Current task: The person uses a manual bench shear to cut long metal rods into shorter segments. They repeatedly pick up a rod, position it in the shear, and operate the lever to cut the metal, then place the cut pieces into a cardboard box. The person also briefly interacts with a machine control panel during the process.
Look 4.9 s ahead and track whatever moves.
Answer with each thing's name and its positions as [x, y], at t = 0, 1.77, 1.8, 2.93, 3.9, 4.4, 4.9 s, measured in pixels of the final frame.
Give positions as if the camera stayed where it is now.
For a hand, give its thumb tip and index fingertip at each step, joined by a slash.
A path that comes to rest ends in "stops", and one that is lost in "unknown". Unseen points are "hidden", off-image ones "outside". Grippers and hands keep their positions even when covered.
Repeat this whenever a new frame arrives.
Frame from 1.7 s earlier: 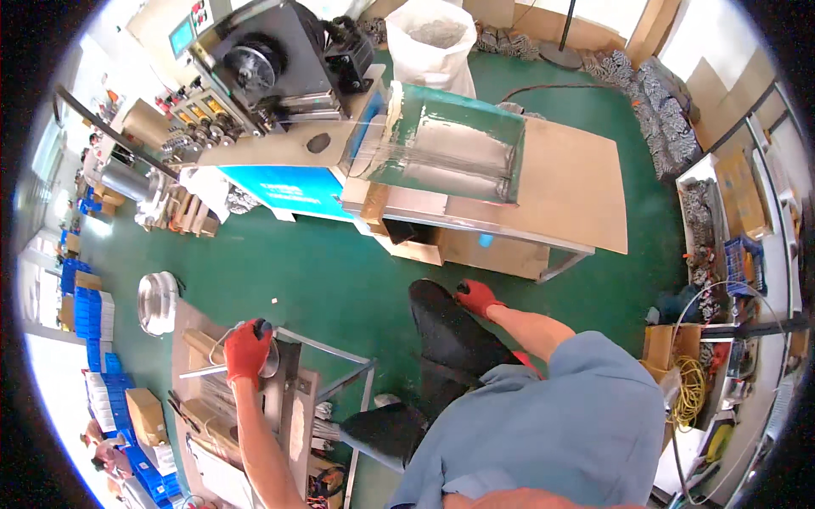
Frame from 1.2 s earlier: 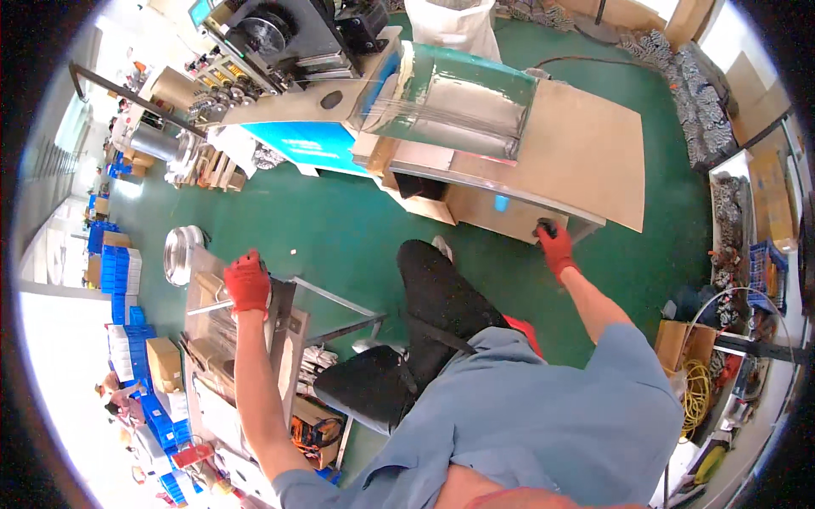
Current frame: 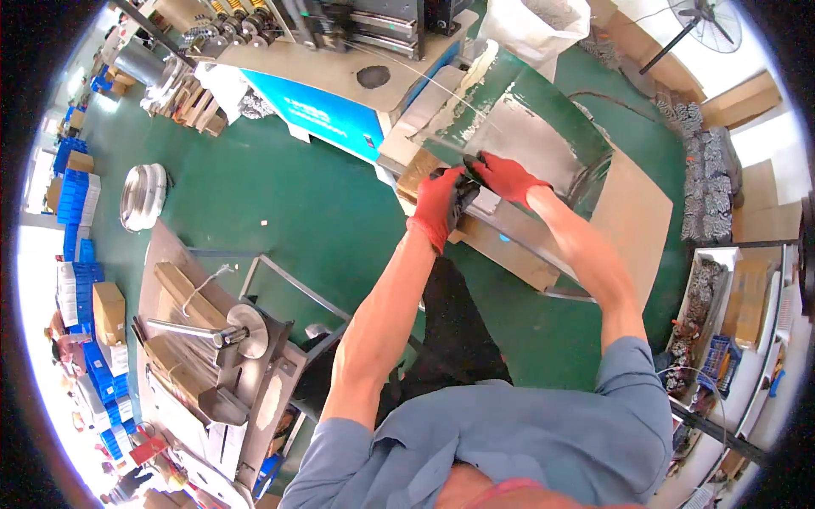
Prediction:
bundle of thin metal rods: [490, 172] [381, 211] [361, 227] [159, 396] [148, 413] [143, 398] [161, 456]
left hand: [460, 167]/[461, 168] [402, 325]/[318, 305] [395, 328]/[317, 305] [227, 372]/[214, 358] [225, 385]/[217, 369] [191, 406]/[182, 392] [194, 432]/[184, 419]
right hand: [472, 164]/[484, 164] [392, 93]/[356, 117] [346, 110]/[321, 134] [99, 448]/[91, 433] unknown

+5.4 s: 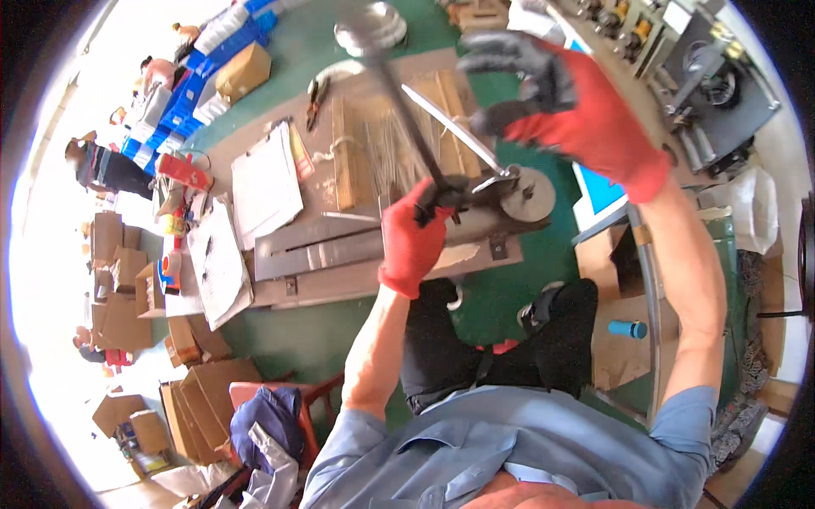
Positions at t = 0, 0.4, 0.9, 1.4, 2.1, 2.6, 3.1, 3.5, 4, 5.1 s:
bundle of thin metal rods: [401, 115] [468, 85] [468, 73] [459, 82] [460, 127] [522, 150] [514, 182] [518, 179] [522, 180] [532, 176]
left hand: [441, 207]/[448, 182] [469, 196]/[464, 173] [471, 193]/[469, 172] [467, 189]/[466, 169] [439, 164]/[444, 144] [436, 200]/[436, 195] [460, 200]/[460, 192] [459, 202]/[467, 188] [477, 201]/[472, 188] [476, 191]/[475, 185]
right hand: [500, 126]/[487, 63] outside outside unknown

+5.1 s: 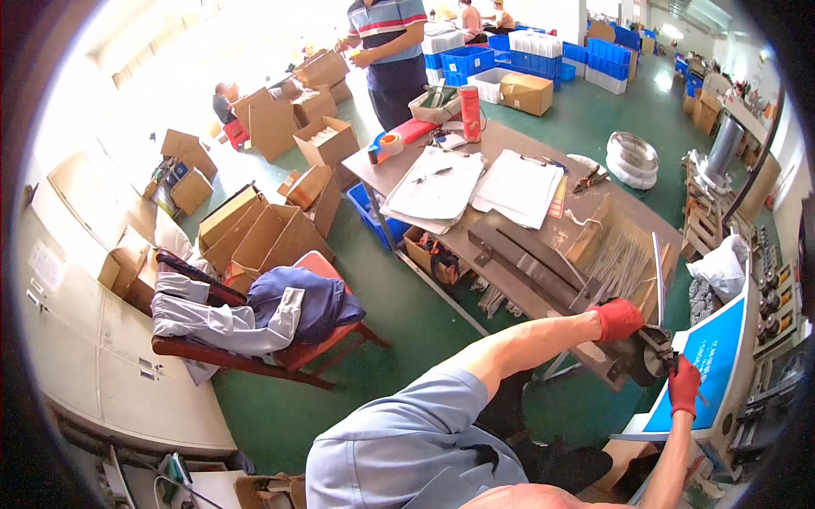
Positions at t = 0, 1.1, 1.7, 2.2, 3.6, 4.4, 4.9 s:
bundle of thin metal rods: [658, 352] [660, 352] [659, 347] [661, 362] [632, 329] [634, 330] [663, 335]
metal lever handle of the bench tool: [660, 277] [660, 277] [660, 277] [709, 389] [569, 344] [573, 329] [637, 445]
left hand: [627, 329]/[629, 326] [625, 331]/[629, 327] [626, 332]/[630, 328] [624, 335]/[628, 332] [630, 323]/[621, 320] [621, 328]/[619, 325] [645, 337]/[630, 340]
right hand: [674, 368]/[679, 361] [671, 374]/[678, 363] [669, 369]/[663, 314] [672, 385]/[686, 364] [626, 345]/[616, 342] [626, 337]/[613, 339] [659, 379]/[669, 382]

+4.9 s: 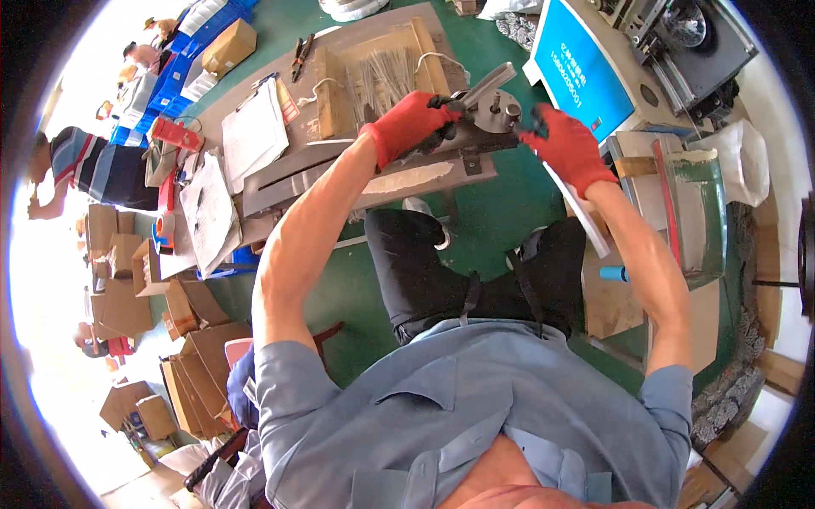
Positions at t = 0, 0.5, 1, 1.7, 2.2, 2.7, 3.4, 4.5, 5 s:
bundle of thin metal rods: [478, 92] [485, 83] [466, 67] [366, 80] hidden hidden hidden hidden hidden
metal lever handle of the bench tool: [573, 201] [581, 83] [507, 40] [432, 49] stops
left hand: [460, 113]/[451, 130] [479, 108]/[475, 113] [460, 99]/[457, 99] [368, 77]/[390, 77] [376, 90]/[393, 76] [419, 105]/[427, 81] [407, 68]/[397, 42] [525, 112]/[518, 103] [526, 107]/[522, 103]
right hand: [524, 128]/[540, 120] [502, 55]/[495, 60] [485, 45]/[478, 48] [491, 122]/[483, 83] [488, 120]/[479, 83] [504, 102]/[493, 74] [507, 101]/[498, 66] [586, 188]/[593, 175] [573, 181]/[575, 166]

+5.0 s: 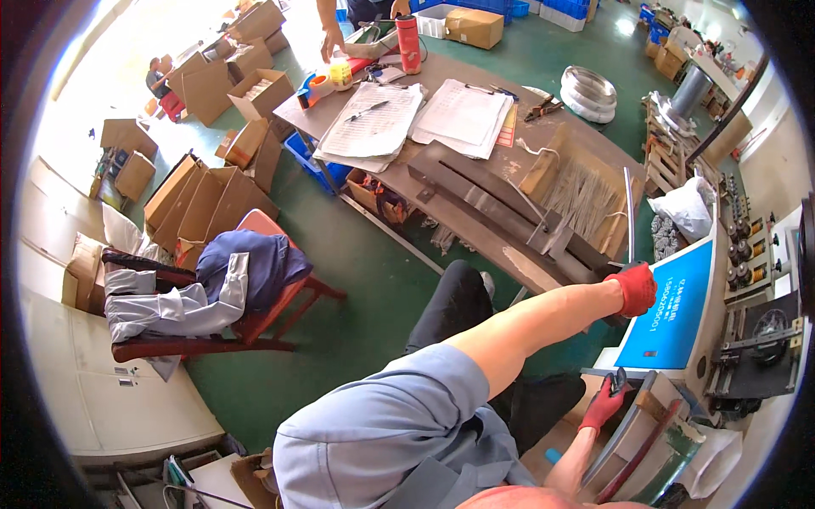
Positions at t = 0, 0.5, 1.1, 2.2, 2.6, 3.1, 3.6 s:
bundle of thin metal rods: hidden hidden hidden [637, 445] [640, 448] [636, 450] [617, 438]
left hand: [637, 306]/[636, 300] [636, 306]/[635, 298] [628, 301]/[632, 293] [658, 431]/[645, 431] [662, 429]/[656, 430] [654, 441]/[651, 440] [625, 411]/[644, 389]
right hand: [611, 377]/[620, 369] [619, 377]/[630, 367] [613, 414]/[631, 405] [670, 453]/[663, 456] [636, 452]/[644, 447] [629, 454]/[634, 456] [626, 456]/[631, 458]

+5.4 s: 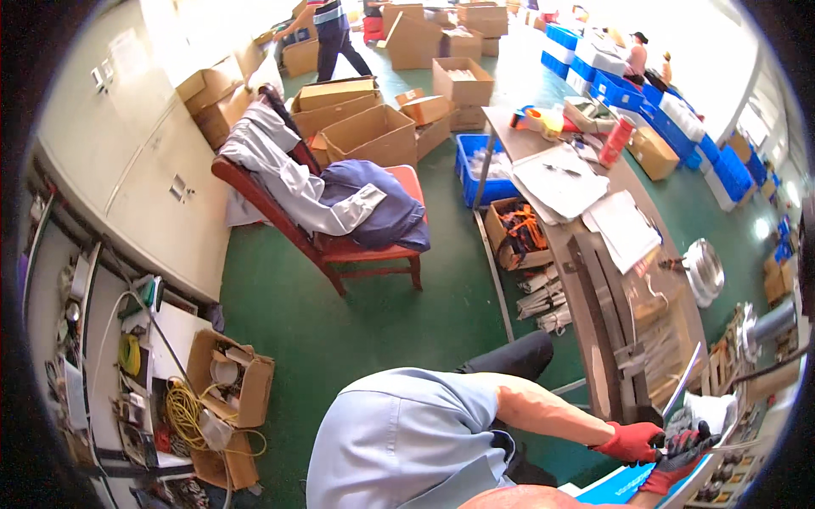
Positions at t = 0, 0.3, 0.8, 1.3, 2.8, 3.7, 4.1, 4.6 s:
bundle of thin metal rods: [694, 448] [718, 403] [719, 400] [718, 373] [711, 397] [718, 395] [717, 397] [735, 391]
left hand: [652, 457]/[657, 450] [659, 413]/[662, 408] [671, 403]/[676, 398] [681, 389]/[690, 385] [638, 407]/[651, 399] [645, 407]/[653, 403] [646, 408]/[655, 404] [664, 396]/[669, 392]
right hand: [706, 439]/[701, 425] [714, 395]/[709, 384] [743, 409]/[748, 392] [763, 352]/[765, 343] unknown

